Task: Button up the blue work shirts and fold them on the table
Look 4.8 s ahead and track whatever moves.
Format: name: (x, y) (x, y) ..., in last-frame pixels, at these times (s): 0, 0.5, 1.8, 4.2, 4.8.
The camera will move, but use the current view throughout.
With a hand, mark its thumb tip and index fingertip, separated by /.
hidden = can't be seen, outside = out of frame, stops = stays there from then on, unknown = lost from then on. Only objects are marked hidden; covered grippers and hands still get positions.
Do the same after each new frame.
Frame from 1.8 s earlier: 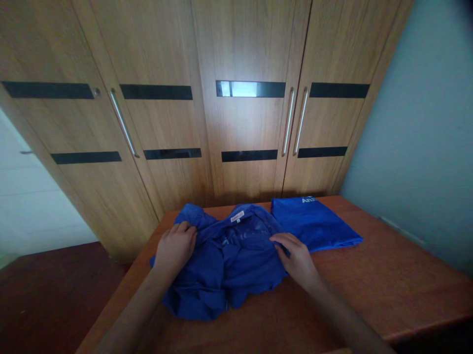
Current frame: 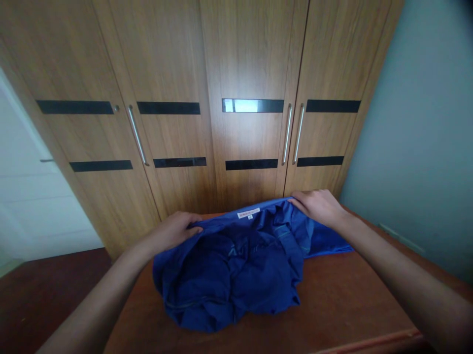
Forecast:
blue work shirt with neon reflective stripes: (233, 264) (240, 269) (241, 274) (233, 268) (228, 263)
right hand: (290, 201)/(295, 203) (295, 199)/(295, 200) (295, 209)/(298, 211) (287, 247)/(284, 237) (244, 292)/(238, 256)

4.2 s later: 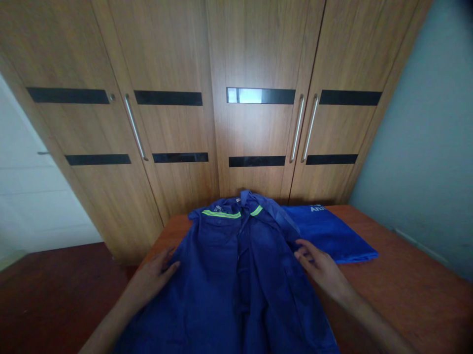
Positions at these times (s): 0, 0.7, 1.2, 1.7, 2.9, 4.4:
blue work shirt with neon reflective stripes: (235, 277) (230, 274) (229, 275) (247, 267) (253, 282) (254, 282)
left hand: (178, 260)/(177, 249) (178, 294)/(183, 284) (164, 285)/(161, 276) (161, 277)/(164, 275) outside (254, 335)/(251, 347)
right hand: (297, 255)/(292, 244) (251, 320)/(243, 270) (275, 281)/(276, 263) (334, 244)/(331, 237) outside (259, 339)/(247, 326)

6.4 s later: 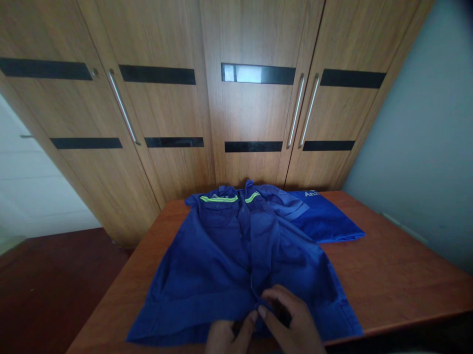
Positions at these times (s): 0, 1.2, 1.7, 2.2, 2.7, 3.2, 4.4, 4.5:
right hand: (263, 307)/(259, 310) (264, 314)/(262, 323) (262, 312)/(267, 324) (247, 276)/(248, 269) (263, 284)/(257, 283) (258, 270)/(254, 268) (253, 273)/(246, 273) (253, 273)/(247, 275)

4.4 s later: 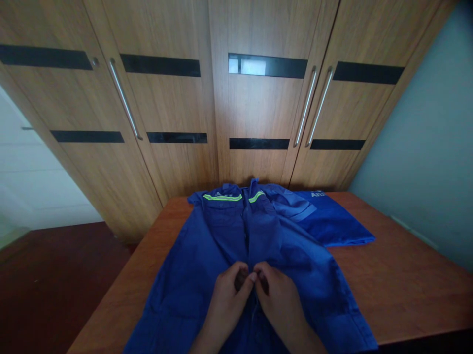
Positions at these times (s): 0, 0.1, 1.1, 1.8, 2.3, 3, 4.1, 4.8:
blue work shirt with neon reflective stripes: (250, 256) (250, 256) (252, 257) (250, 254) (252, 243) stops
left hand: (252, 273)/(254, 279) (251, 273)/(254, 279) (251, 281)/(256, 284) (248, 242)/(251, 240) (250, 231)/(253, 228) (251, 232)/(251, 231) stops
right hand: (260, 277)/(252, 276) (259, 276)/(253, 279) (262, 275)/(260, 283) (259, 249)/(258, 240) (260, 231)/(254, 229) (257, 227)/(256, 226) (255, 232)/(247, 226) (256, 227)/(256, 224)

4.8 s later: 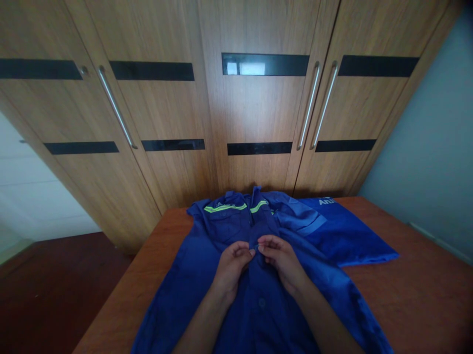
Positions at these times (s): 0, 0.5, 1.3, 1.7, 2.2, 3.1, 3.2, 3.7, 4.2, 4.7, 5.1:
left hand: (257, 251)/(250, 249) (254, 258)/(253, 253) (245, 225)/(252, 224) (250, 233)/(251, 230) (249, 231)/(250, 229) (251, 222)/(252, 222) (251, 223)/(253, 222) (253, 228)/(257, 227) (252, 230)/(257, 228) (252, 224)/(254, 226) (253, 224)/(251, 227)
right hand: (259, 248)/(258, 243) (259, 248)/(257, 251) (254, 229)/(252, 226) (266, 231)/(262, 229) (263, 226)/(263, 227) (262, 223)/(260, 218) (262, 222)/(260, 218) (264, 225)/(262, 221) (261, 228)/(256, 223) (256, 230)/(253, 223) (257, 230)/(252, 224)

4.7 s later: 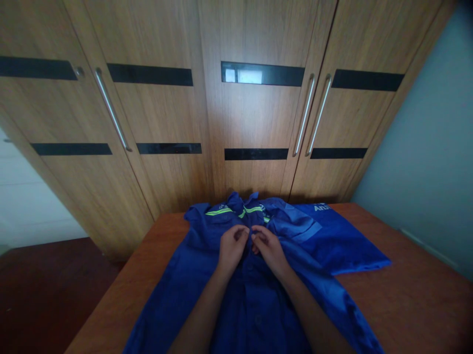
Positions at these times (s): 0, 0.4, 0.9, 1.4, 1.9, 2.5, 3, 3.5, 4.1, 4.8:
left hand: (248, 231)/(250, 232) (249, 231)/(248, 234) (252, 236)/(249, 236) (250, 244)/(255, 240) (244, 245)/(250, 243) (245, 222)/(248, 221) (244, 223)/(247, 223) (247, 218)/(248, 218) (249, 219)/(251, 218) (249, 219)/(253, 219)
right hand: (252, 237)/(250, 230) (253, 237)/(248, 231) (256, 232)/(254, 235) (258, 239)/(258, 244) (251, 225)/(249, 223) (258, 222)/(254, 222) (255, 221)/(252, 221) (256, 217)/(251, 217) (255, 220)/(252, 217) (251, 225)/(248, 214)

